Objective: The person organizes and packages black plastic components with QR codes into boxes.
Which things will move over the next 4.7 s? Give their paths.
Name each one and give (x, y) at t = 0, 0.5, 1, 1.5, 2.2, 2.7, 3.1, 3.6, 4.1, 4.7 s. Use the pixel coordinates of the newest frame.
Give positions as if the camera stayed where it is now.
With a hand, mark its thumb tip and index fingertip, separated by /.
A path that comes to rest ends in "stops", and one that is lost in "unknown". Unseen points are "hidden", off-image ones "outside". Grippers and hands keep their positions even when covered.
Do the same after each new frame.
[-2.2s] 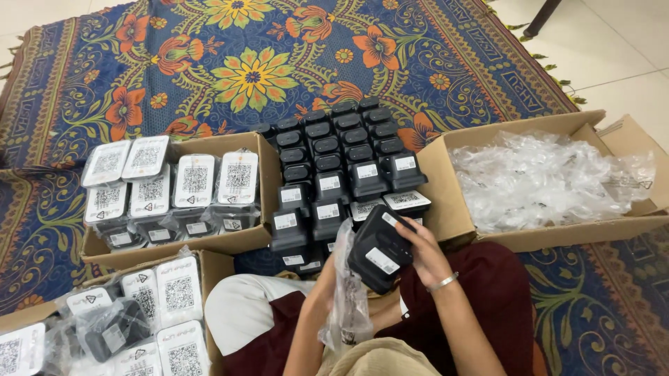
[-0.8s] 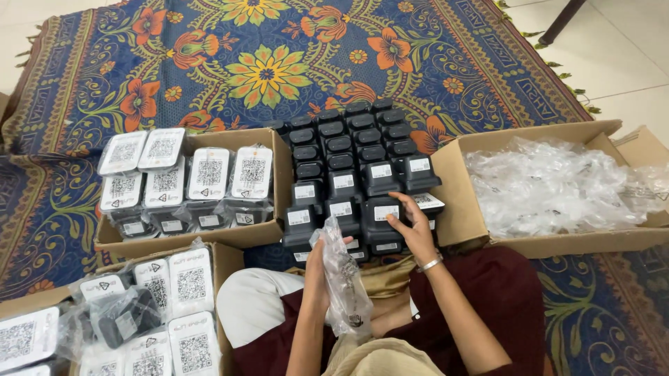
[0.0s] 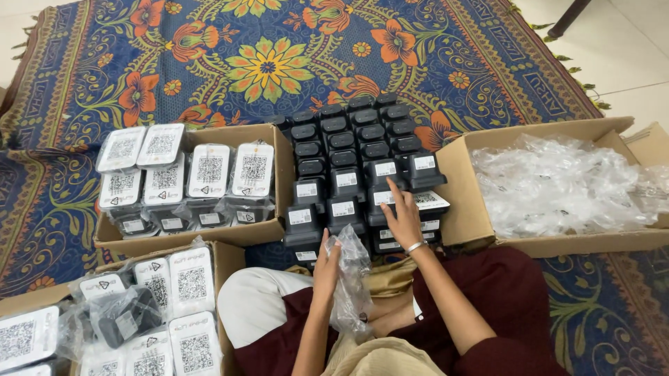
clear plastic bag: (352, 282) (354, 281) (387, 248) (508, 204) hidden hidden hidden hidden hidden hidden
heap of empty clear plastic bags: (565, 188) (565, 188) (565, 188) (572, 181) (533, 187) (521, 184) (525, 186) (518, 186) (543, 188) (543, 188)
left hand: (337, 242)/(326, 230) (346, 243)/(327, 227) (377, 224)/(373, 205) (502, 200)/(522, 173) (456, 232)/(465, 205) (454, 228)/(460, 202) (457, 231)/(463, 205) (460, 224)/(459, 208) (377, 173)/(381, 147) (260, 192)/(239, 171)
right hand: (383, 205)/(389, 179) (384, 208)/(390, 182) (391, 270)/(392, 245) (499, 205)/(515, 181) (486, 237)/(481, 204) (551, 175)/(579, 159) (478, 213)/(489, 186) (478, 212)/(483, 193) (387, 173)/(391, 156) (265, 214)/(268, 205)

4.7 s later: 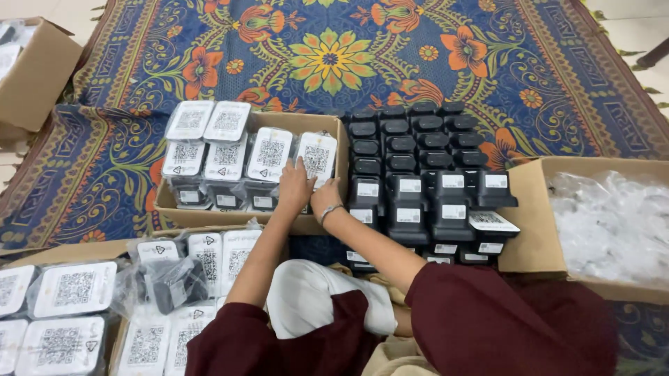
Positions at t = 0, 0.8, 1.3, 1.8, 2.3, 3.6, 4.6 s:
black plastic QR device: (316, 160) (316, 152) (302, 129) (373, 207) (454, 217) (489, 265) (524, 265)
clear plastic bag: (316, 160) (316, 152) (300, 126) (367, 198) (450, 207) (487, 256) (476, 257)
left hand: (316, 179)/(298, 155) (336, 176)/(304, 136) (314, 158)/(276, 129) (353, 231)/(363, 214) (415, 222)/(433, 213) (435, 268)/(432, 256) (422, 223)/(436, 220)
right hand: (316, 202)/(319, 193) (317, 206)/(323, 196) (322, 208)/(327, 203) (387, 267)/(382, 256) (490, 265)/(511, 249) (548, 239)/(537, 227) (519, 262)/(523, 250)

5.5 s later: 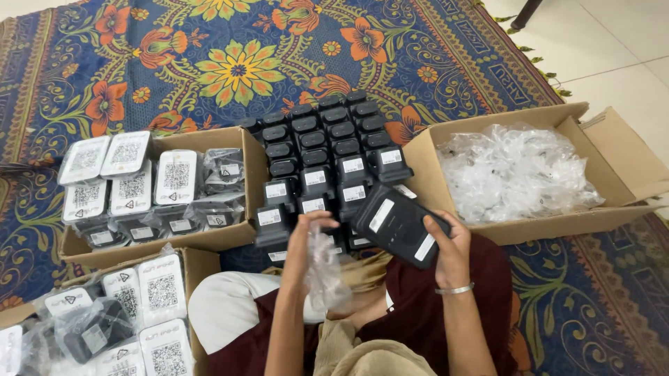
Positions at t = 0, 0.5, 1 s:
black plastic QR device: (399, 226) (329, 227) (282, 183)
clear plastic bag: (324, 272) (339, 302) (295, 251)
left hand: (298, 216)/(323, 217) (306, 230)/(332, 248) (265, 186)/(261, 173)
right hand: (426, 218)/(424, 213) (350, 203)/(353, 179) (288, 219)/(260, 153)

